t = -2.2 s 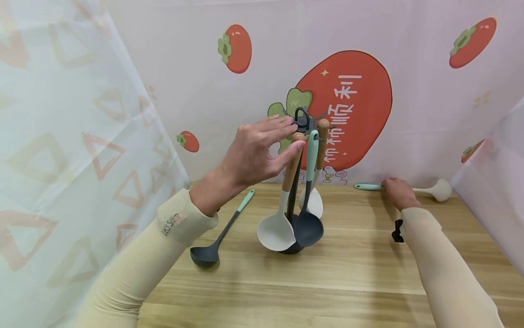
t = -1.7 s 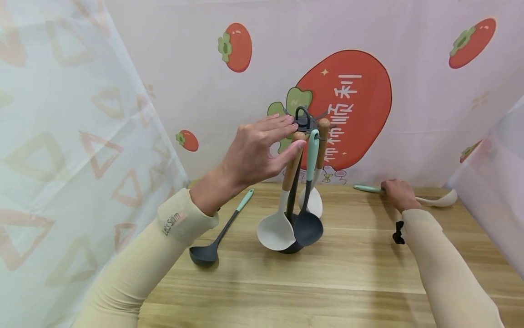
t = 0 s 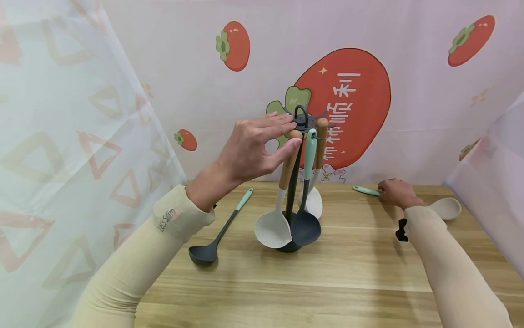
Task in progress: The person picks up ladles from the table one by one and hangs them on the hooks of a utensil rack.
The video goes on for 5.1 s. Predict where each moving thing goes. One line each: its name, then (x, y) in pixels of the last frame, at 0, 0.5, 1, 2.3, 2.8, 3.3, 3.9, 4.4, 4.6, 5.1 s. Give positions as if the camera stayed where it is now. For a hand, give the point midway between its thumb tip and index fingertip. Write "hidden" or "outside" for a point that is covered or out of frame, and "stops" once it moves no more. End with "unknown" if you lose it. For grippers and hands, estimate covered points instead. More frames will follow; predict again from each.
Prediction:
white ladle with mint handle: (409, 201) (408, 201) (408, 201) (414, 200) (415, 193) (405, 186) (391, 180) (376, 176) (373, 174) (364, 169)
right hand: (377, 195) (377, 198) (378, 199) (386, 191) (390, 182) (388, 174) (375, 167) (365, 163) (361, 162) (354, 158)

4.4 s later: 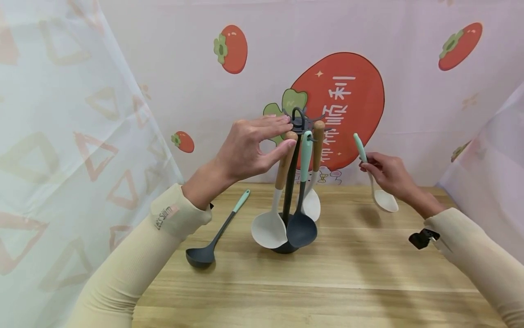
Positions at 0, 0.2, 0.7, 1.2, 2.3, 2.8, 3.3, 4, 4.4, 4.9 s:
white ladle with mint handle: (371, 177) (368, 175) (359, 169) (352, 164) (334, 155) (330, 154) (326, 157) (321, 159) (318, 164) (311, 159)
right hand: (360, 164) (357, 163) (350, 160) (344, 155) (325, 146) (320, 146) (316, 148) (310, 149) (308, 150) (305, 152)

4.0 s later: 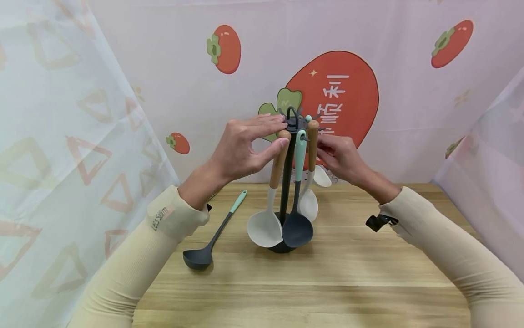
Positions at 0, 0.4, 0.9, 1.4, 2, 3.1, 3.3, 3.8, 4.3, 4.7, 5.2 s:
white ladle with mint handle: (316, 159) (313, 163) (306, 159) (306, 156) (306, 154) (306, 154) (306, 154) (306, 154) hidden hidden hidden
left hand: (282, 134) (283, 134) (283, 134) (283, 135) (284, 133) (245, 127) (232, 136) (225, 162) (222, 181) (219, 195) (220, 207)
right hand: (305, 148) (303, 149) (301, 151) (302, 153) (304, 156) (329, 127) (326, 128) (304, 141) (299, 140) stops

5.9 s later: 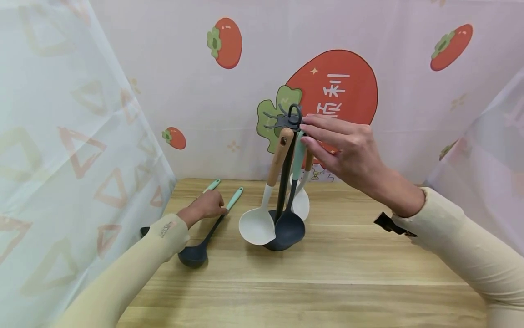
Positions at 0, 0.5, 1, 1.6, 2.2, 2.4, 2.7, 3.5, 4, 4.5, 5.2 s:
dark gray ladle with mint handle: (215, 227) (215, 227) (215, 227) (215, 226) (213, 226) (212, 225) (212, 224) (212, 217) (217, 207) (221, 196) (229, 192)
left hand: (217, 212) (220, 214) (220, 214) (218, 215) (216, 213) (216, 214) (215, 215) (215, 207) (218, 197) (221, 187) (230, 184)

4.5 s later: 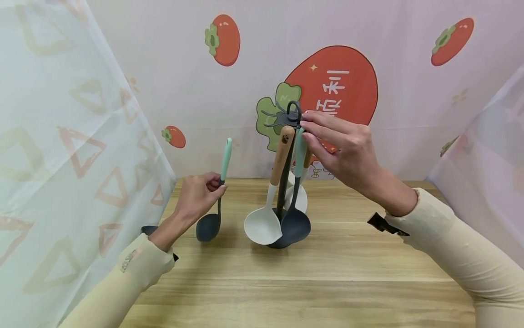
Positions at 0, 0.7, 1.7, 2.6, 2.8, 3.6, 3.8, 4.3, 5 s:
dark gray ladle with mint handle: (220, 194) (228, 190) (239, 181) (244, 176) (245, 177) (253, 174) (258, 173) (264, 171) (268, 172)
left hand: (221, 185) (229, 183) (243, 175) (248, 170) (250, 169) (258, 169) (261, 168) (265, 166) (268, 167)

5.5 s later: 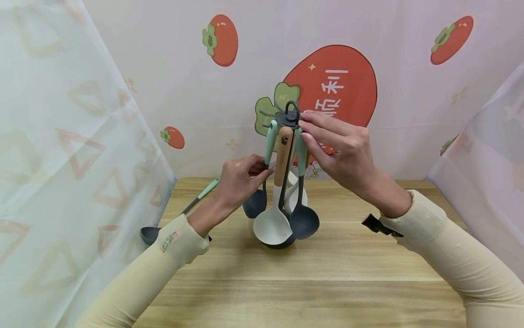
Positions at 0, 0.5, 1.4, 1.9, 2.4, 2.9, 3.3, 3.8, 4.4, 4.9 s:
left hand: (266, 168) (265, 170) (238, 168) (219, 163) (206, 165) (196, 177) (193, 184) (191, 195) (191, 199) (190, 200)

